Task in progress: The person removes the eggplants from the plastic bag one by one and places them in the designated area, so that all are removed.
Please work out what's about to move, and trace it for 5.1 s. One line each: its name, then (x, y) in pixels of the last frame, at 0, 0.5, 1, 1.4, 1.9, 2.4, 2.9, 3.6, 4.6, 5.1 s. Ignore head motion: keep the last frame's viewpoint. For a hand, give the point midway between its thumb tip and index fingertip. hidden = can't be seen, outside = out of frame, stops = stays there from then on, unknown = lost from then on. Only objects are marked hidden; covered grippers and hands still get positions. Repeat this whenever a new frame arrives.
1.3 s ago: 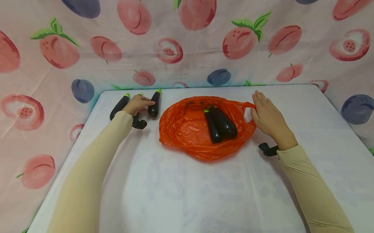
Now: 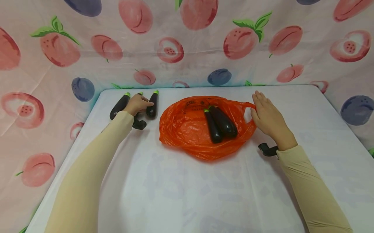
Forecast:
left hand: (152, 103) (151, 103) (148, 93) (158, 91) (176, 96) (195, 105) (203, 114) (209, 119) (209, 119) (212, 113)

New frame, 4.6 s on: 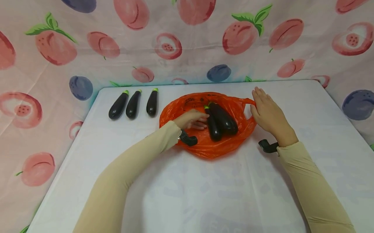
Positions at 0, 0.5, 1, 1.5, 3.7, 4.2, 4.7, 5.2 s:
left hand: (208, 116) (212, 110) (214, 106) (216, 105) (218, 109) (221, 107) (223, 112) (216, 114)

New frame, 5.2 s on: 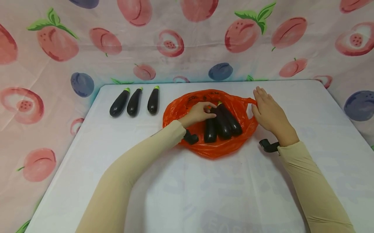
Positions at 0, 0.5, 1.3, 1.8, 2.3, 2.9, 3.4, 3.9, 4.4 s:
dark purple eggplant: (210, 127) (209, 127) (208, 127) (207, 128) (206, 124) (200, 113) (191, 114) (168, 118) (150, 120)
left hand: (217, 112) (208, 115) (209, 124) (209, 126) (205, 119) (200, 109) (191, 109) (168, 115) (149, 117)

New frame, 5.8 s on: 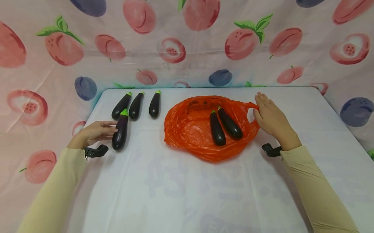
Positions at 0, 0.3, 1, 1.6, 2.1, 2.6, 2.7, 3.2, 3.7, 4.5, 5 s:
left hand: (120, 127) (119, 128) (122, 125) (118, 122) (128, 111) (162, 109) (168, 109) (193, 106) (208, 110) (214, 117) (216, 122)

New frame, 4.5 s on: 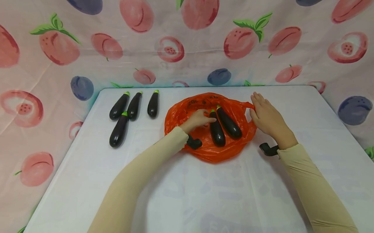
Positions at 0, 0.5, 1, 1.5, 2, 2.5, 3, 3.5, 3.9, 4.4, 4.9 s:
dark purple eggplant: (217, 129) (218, 129) (218, 129) (219, 127) (219, 127) (216, 119) (203, 109) (177, 106) (158, 111) (144, 118) (138, 125)
left hand: (213, 116) (215, 121) (216, 123) (218, 122) (218, 123) (214, 115) (201, 105) (176, 102) (156, 106) (142, 113) (139, 120)

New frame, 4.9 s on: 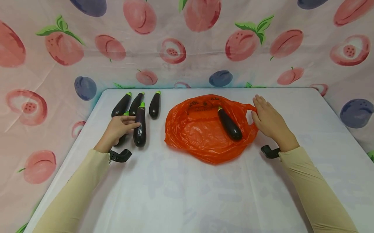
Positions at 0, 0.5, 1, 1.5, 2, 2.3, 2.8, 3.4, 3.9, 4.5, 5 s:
left hand: (140, 120) (141, 123) (142, 123) (143, 123) (140, 121) (136, 120) (133, 114) (146, 108) (169, 106) (195, 106) (211, 110)

